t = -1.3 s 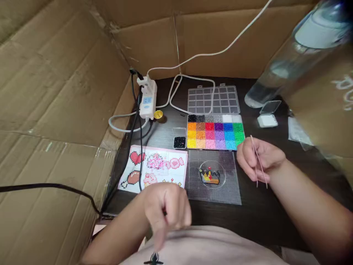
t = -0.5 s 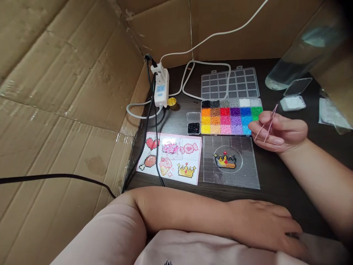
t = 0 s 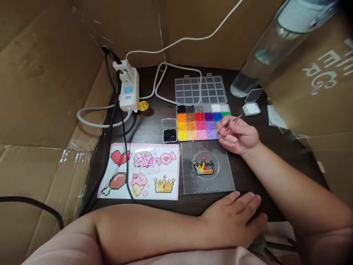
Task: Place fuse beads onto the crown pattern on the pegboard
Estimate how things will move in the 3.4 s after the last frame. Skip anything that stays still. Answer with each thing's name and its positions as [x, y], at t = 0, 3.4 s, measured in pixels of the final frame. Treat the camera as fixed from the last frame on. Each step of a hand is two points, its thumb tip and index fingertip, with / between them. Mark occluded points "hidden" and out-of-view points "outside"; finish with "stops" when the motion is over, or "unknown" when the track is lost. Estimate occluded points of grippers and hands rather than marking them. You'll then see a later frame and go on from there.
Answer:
pink tweezers: [229, 126] [208, 125]
right hand: [229, 124]/[225, 125] [202, 124]/[198, 123]

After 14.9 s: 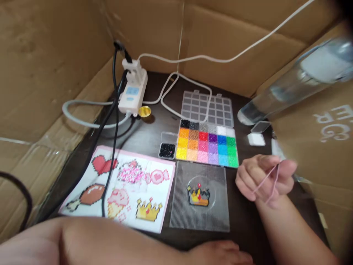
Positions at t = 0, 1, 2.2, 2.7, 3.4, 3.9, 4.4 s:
pink tweezers: [270, 183] [240, 169] [251, 169] [245, 160] [244, 157] [238, 155] [237, 167]
right hand: [292, 163]/[279, 160] [243, 169]/[230, 145] [253, 167]/[238, 141] [250, 158]/[244, 154] [239, 156]/[233, 150] [238, 151]/[232, 148] [229, 166]/[224, 161]

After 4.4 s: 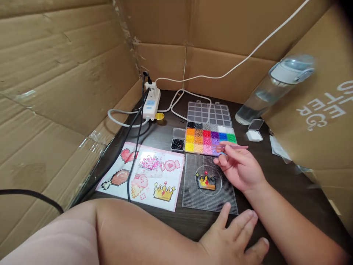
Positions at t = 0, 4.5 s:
pink tweezers: [232, 147] [163, 235]
left hand: [259, 260]/[267, 243] [253, 247]/[251, 217]
right hand: [225, 147]/[221, 144] [162, 246]/[146, 234]

